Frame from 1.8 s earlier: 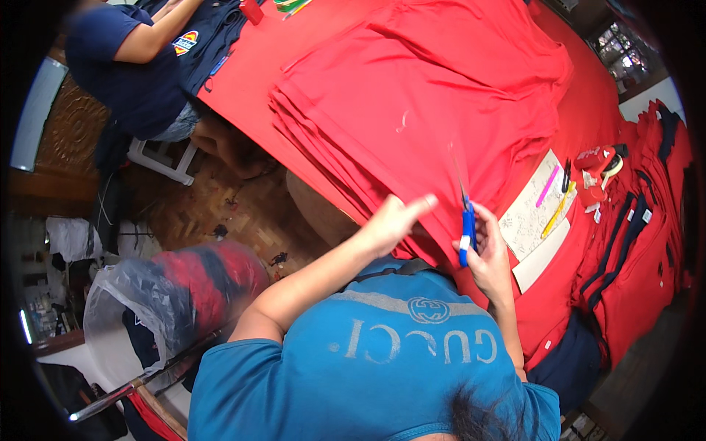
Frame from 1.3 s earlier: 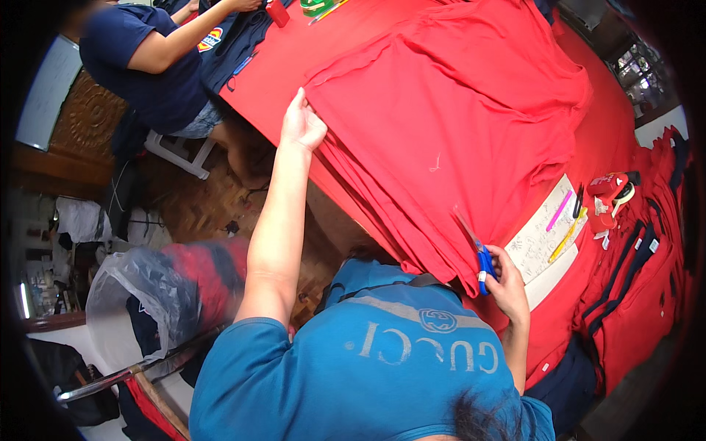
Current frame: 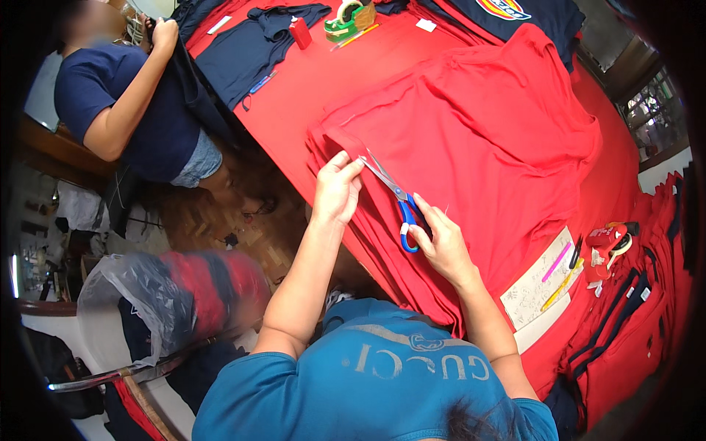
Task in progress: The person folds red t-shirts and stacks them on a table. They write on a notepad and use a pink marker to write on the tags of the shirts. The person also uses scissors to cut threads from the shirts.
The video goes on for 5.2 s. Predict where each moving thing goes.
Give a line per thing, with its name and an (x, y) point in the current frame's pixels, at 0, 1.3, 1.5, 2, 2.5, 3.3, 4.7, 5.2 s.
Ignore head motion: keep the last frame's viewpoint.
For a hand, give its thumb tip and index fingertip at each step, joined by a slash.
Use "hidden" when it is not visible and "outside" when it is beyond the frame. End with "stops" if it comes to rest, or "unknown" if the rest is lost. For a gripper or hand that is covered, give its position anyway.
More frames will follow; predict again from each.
blue-handled scissors: (403, 198) (409, 203) (413, 204) (416, 217) (416, 210) (416, 214) (459, 291) (468, 245)
red t-shirt: (469, 165) (480, 166) (480, 166) (482, 168) (481, 170) (484, 169) (480, 181) (471, 177)
left hand: (360, 159)/(362, 149) (388, 184)/(387, 155) (391, 187)/(388, 156) (364, 161)/(371, 155) (388, 179)/(389, 162) (396, 191)/(394, 162) (393, 168)/(397, 147) (272, 166)/(265, 174)
right hand: (413, 230)/(419, 199) (416, 235)/(422, 201) (425, 234)/(424, 204) (428, 249)/(433, 216) (425, 246)/(432, 212) (433, 242)/(421, 219) (466, 321)/(469, 286) (480, 250)/(474, 214)

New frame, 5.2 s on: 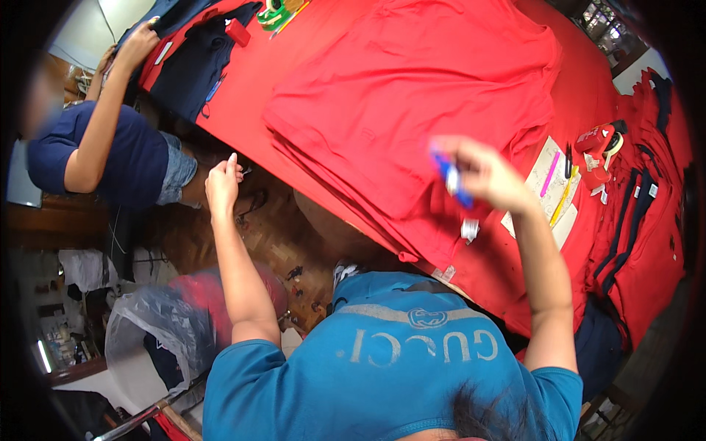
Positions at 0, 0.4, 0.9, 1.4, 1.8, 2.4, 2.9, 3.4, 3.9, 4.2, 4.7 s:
blue-handled scissors: (447, 171) (588, 121) (468, 154) (424, 239) (471, 215) (477, 206) (463, 224) (448, 247) (443, 240) stops
red t-shirt: (430, 105) (479, 96) stops
red t-shirt: hidden (383, 148) (381, 146) (379, 140) (384, 147) (392, 157) (391, 145) (395, 143) (401, 139) stops
left hand: (241, 156)/(239, 167) (280, 161)/(260, 152) (290, 105)/(276, 108) (258, 80)/(258, 84) (308, 128)/(308, 148) (310, 119)/(321, 130) (393, 211)/(381, 193) (398, 209)/(399, 196) (407, 212)/(404, 198) (409, 211)/(402, 204) (413, 209)/(412, 190)
right hand: (460, 172)/(444, 139) (570, 127)/(580, 117) (463, 189)/(470, 157) (446, 255)/(431, 224) (473, 240)/(469, 206) (477, 241)/(478, 207) (468, 261)/(468, 224) (457, 282)/(463, 242) (452, 274)/(462, 236) stops

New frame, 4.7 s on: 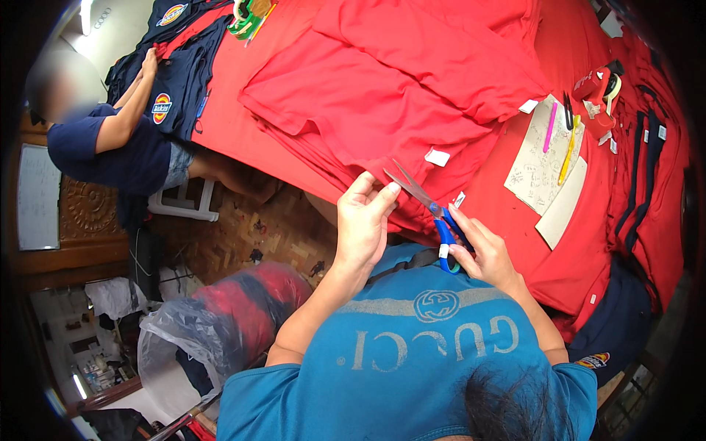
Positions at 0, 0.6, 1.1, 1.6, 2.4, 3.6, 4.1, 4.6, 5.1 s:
blue-handled scissors: (437, 212) (448, 195) (421, 207) (406, 152) (338, 89) (348, 103) (348, 97) (353, 109) (357, 108)
red t-shirt: (370, 112) (361, 124) (360, 120) (358, 111) (348, 112) (348, 118) stops
left hand: (398, 183)/(395, 165) (408, 192)/(411, 179) (328, 128)/(339, 124) (256, 87)/(259, 79) (293, 79)/(286, 62) (276, 79)/(276, 73) (301, 82)/(298, 73) (300, 84)/(296, 68) (315, 91)/(307, 70)
right hand: (450, 246)/(453, 206) (453, 239)/(454, 189) (451, 225)/(428, 191) (426, 183)/(416, 139) (361, 121)/(353, 78) (373, 132)/(362, 93) (370, 126)/(362, 91) (375, 142)/(368, 101) (377, 136)/(371, 101)

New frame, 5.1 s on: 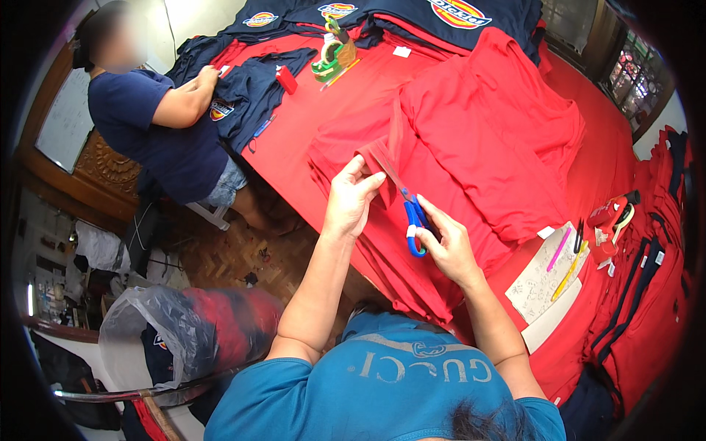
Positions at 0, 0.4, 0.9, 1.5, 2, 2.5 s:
blue-handled scissors: (408, 200) (407, 194) (433, 274) (435, 287) (480, 295) (477, 282)
left hand: (381, 173)/(380, 151) (381, 176)/(367, 153) (319, 111)/(314, 115) (375, 232)/(355, 239) (368, 227)/(361, 221) (339, 241)/(332, 253)
right hand: (417, 229)/(421, 197) (422, 228)/(416, 198) (455, 292)/(444, 257) (445, 295)/(443, 263) (480, 314)/(480, 283) (472, 306)/(477, 277)

